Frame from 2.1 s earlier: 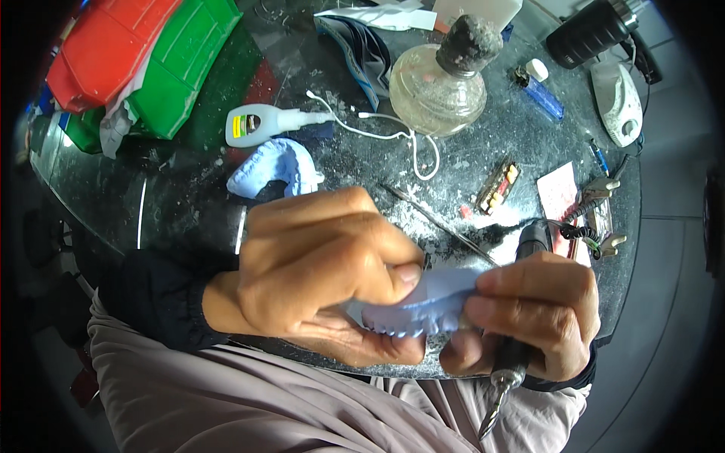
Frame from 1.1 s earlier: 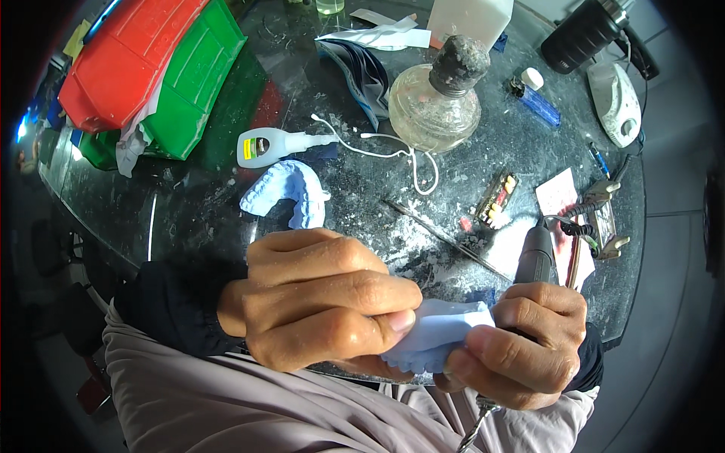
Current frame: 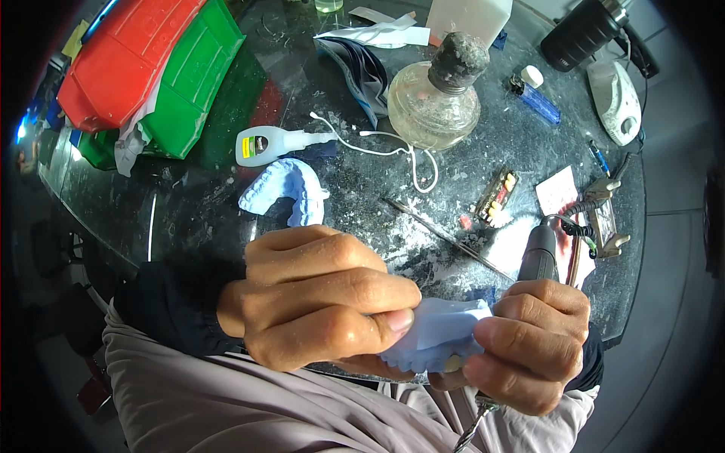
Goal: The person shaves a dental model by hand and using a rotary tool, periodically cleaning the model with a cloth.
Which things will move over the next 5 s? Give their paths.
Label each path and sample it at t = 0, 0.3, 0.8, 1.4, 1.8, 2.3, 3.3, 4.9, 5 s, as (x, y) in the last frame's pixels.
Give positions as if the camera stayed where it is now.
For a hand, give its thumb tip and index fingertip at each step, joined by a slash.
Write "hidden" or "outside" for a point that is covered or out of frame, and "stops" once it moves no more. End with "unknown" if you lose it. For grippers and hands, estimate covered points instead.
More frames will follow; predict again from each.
blue upper dental cast with full palate: (436, 335) (437, 337) (437, 340) (437, 346) (437, 340) (441, 325) (422, 295) (426, 270) (430, 270)
black rotary tool handpiece: (522, 323) (521, 322) (521, 324) (520, 327) (524, 317) (524, 310) (524, 310) (515, 308) (512, 311)
small ivory artificial tooth: (452, 364) (451, 368) (447, 374) (443, 380) hidden hidden hidden hidden hidden
left hand: (421, 304)/(380, 314) (419, 310)/(384, 320) (406, 333)/(388, 333) (408, 328)/(381, 330) (410, 325)/(392, 326) (409, 320)/(392, 312) (419, 302)/(394, 282) (410, 284)/(371, 259) (411, 286)/(370, 262)
right hand: (426, 371)/(461, 361) (423, 374)/(455, 380) (416, 365)/(448, 375) (424, 357)/(484, 364) (464, 327)/(481, 310) (454, 324)/(476, 296) (451, 307)/(469, 286) (443, 283)/(479, 232) (451, 278)/(477, 228)

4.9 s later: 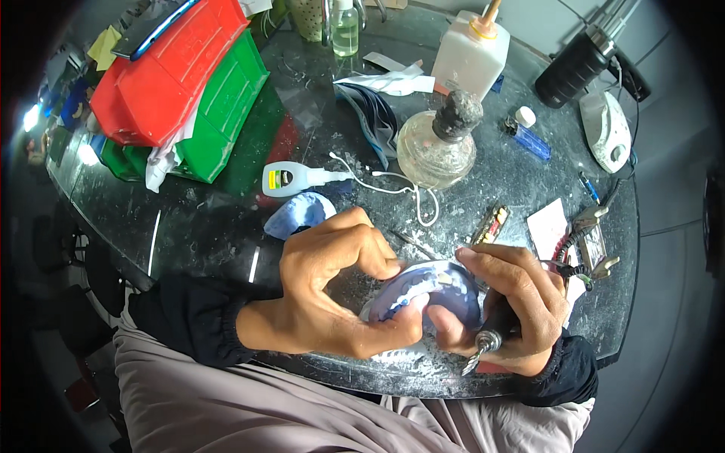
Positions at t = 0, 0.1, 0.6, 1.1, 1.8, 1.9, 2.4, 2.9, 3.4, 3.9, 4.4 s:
blue upper dental cast with full palate: (426, 290) (429, 290) (442, 282) (442, 283) (429, 239) stops
black rotary tool handpiece: (502, 319) (500, 323) (495, 318) (489, 312) (491, 280) (498, 278) (501, 293) (499, 303) (502, 301) (503, 300) (500, 310)
small ivory artificial tooth: hidden hidden hidden (441, 263) (428, 247) (430, 250) (445, 296) (450, 307) (451, 310) (451, 312) (449, 321)
left hand: (413, 301)/(381, 279) (414, 303)/(380, 281) (424, 287)/(437, 274) (416, 281)/(429, 265) (413, 258)/(410, 241) (417, 262)/(415, 244) (438, 309)/(425, 286) (448, 324)/(429, 293) (450, 325)/(428, 296) (452, 327)/(430, 299) (451, 334)/(430, 305)
right hand: (441, 301)/(470, 257) (448, 297)/(469, 254) (452, 294)/(470, 250) (449, 287)/(463, 249) (470, 274)/(467, 205) (471, 272)/(476, 221) (432, 324)/(502, 289) (438, 334)/(500, 290) (443, 329)/(504, 289) (447, 322)/(503, 282) (460, 318)/(503, 286)

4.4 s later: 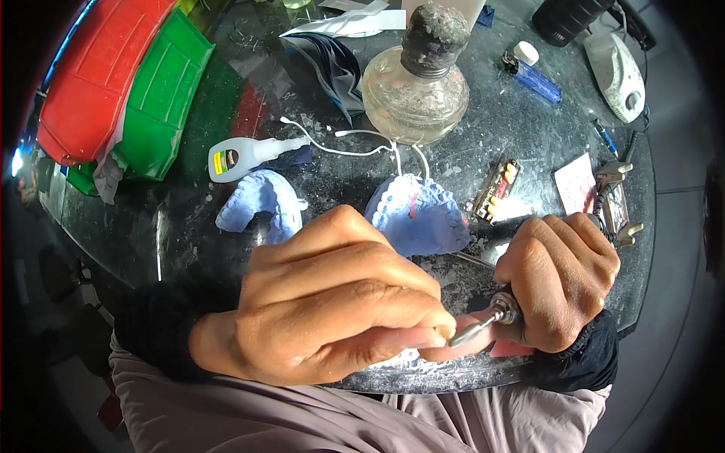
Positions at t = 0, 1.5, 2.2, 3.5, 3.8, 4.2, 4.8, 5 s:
blue upper dental cast with full palate: (418, 215) (415, 222) (416, 323) (420, 337) (420, 337) (422, 336) (431, 343) (435, 347)
black rotary tool handpiece: (514, 305) (520, 288) (534, 309) stops
small ivory artificial tooth: (443, 333) hidden hidden hidden hidden hidden (444, 374) (438, 388)
left hand: (445, 353)/(418, 310) (398, 225)/(382, 182) (423, 329)/(400, 279) (427, 349)/(404, 305) (426, 349)/(406, 308) (421, 352)/(404, 308) (423, 360)/(394, 316) (429, 366)/(385, 324)
right hand: (462, 315)/(518, 273) (469, 229)/(477, 204) (460, 326)/(454, 353) (450, 335)/(450, 355) (448, 340)/(449, 357) (450, 336)/(450, 355) (427, 359)/(498, 373) (457, 359)/(497, 364)

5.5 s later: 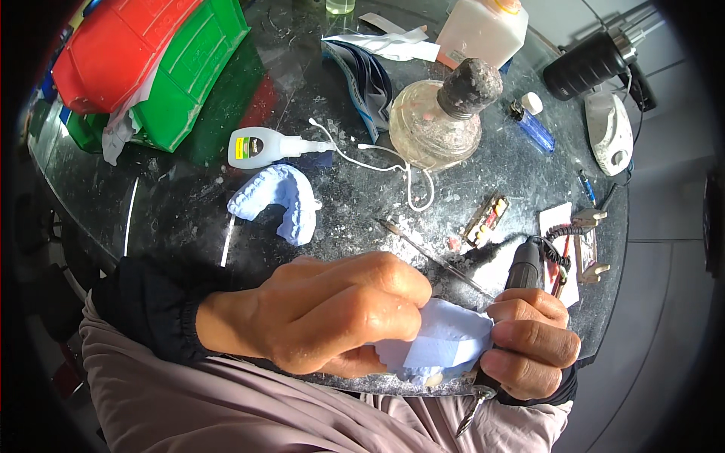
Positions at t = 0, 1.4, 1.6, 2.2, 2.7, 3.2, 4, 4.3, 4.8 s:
blue upper dental cast with full palate: (436, 341) (427, 325) (427, 324) (425, 321) (424, 327) (424, 326) (425, 325) (427, 329) (432, 331)
small ivory artificial tooth: (433, 379) hidden hidden hidden hidden hidden (438, 355) hidden hidden
left hand: (428, 362)/(406, 320) (435, 330)/(408, 302) (432, 330)/(407, 301) (422, 334)/(404, 298) (417, 348)/(409, 299) (416, 343)/(413, 297) (418, 344)/(405, 298) (416, 357)/(407, 300) (420, 357)/(404, 306)
right hand: (451, 349)/(464, 351) (415, 352)/(443, 364) (416, 354)/(446, 360) (438, 337)/(428, 354) (432, 336)/(439, 350) (413, 358)/(434, 353) (438, 337)/(455, 346) (447, 325)/(471, 315) (448, 321)/(467, 308)

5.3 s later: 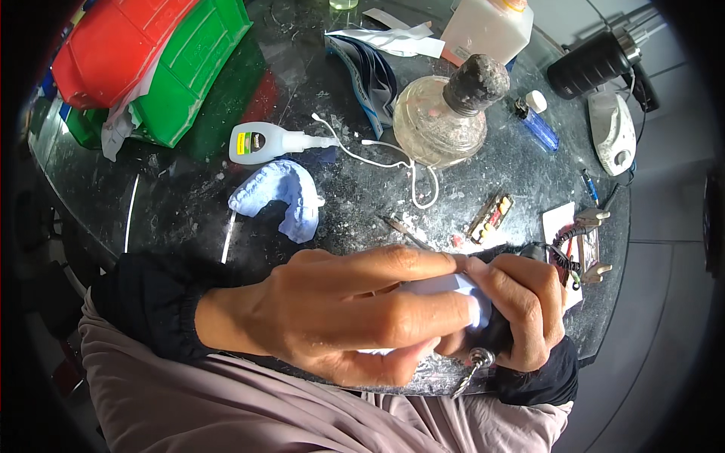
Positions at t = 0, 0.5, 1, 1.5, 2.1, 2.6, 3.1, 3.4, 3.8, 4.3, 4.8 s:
blue upper dental cast with full palate: (447, 292) (424, 286) (434, 281) (413, 275) (411, 275) (416, 273) (423, 278) (413, 220) (377, 196) stops
black rotary tool handpiece: (496, 328) (491, 318) (500, 322) (488, 312) (481, 306) (489, 316) (489, 323) (513, 335) (521, 347) (523, 351) (519, 310)
small ivory artificial tooth: hidden (461, 269) (470, 261) (452, 255) (447, 252) hidden hidden hidden hidden hidden (455, 330)
left hand: (435, 339)/(450, 301) (411, 289)/(442, 256) (402, 285)/(448, 244) (383, 275)/(424, 244) (385, 286)/(419, 244) (400, 283)/(423, 243) (420, 289)/(441, 229) (401, 215)/(414, 178) (450, 339)/(475, 329) (428, 361)/(468, 363) (416, 353)/(409, 341)
right hand: (435, 313)/(475, 258) (446, 289)/(470, 242) (461, 287)/(487, 243) (447, 273)/(469, 231) (439, 278)/(461, 234) (448, 266)/(463, 226) (449, 278)/(468, 254) (468, 283)/(498, 277) (459, 317)/(491, 307) (444, 342)/(462, 316) (432, 354)/(493, 292)

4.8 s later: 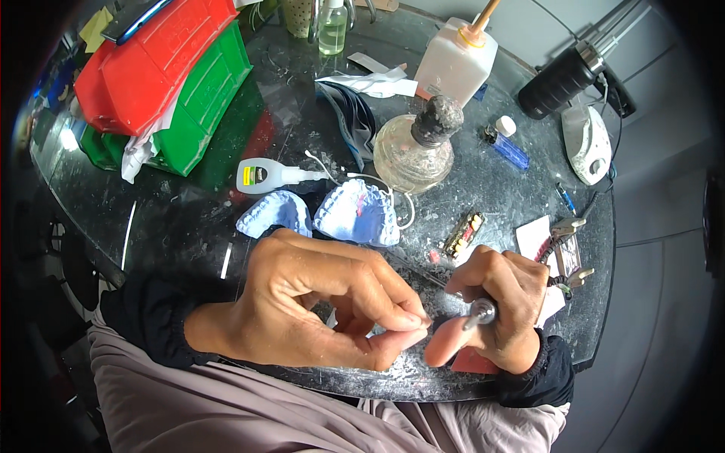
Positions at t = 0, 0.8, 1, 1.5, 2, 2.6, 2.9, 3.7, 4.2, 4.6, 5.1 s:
black rotary tool handpiece: (488, 307) (469, 316) (470, 315) (468, 315) (468, 310) (465, 313) (468, 313) (467, 310) (467, 310) (484, 291) (518, 335)
left hand: (396, 345)/(387, 330) (393, 352)/(385, 335) (395, 353)/(384, 332) (397, 350)/(380, 330) (396, 350)/(380, 329) (398, 346)/(382, 328) (399, 343)/(380, 323) (399, 341)/(380, 326) (394, 341)/(375, 326) (405, 338)/(411, 306) (414, 331)/(419, 321)
right hand: (413, 350)/(464, 293) (394, 358)/(469, 313) (395, 357)/(471, 314) (394, 358)/(470, 313) (393, 356)/(467, 310) (393, 356)/(465, 310) (392, 353)/(468, 310) (392, 350)/(469, 309) (390, 351)/(467, 307) (406, 356)/(467, 285) (458, 317)/(432, 322)

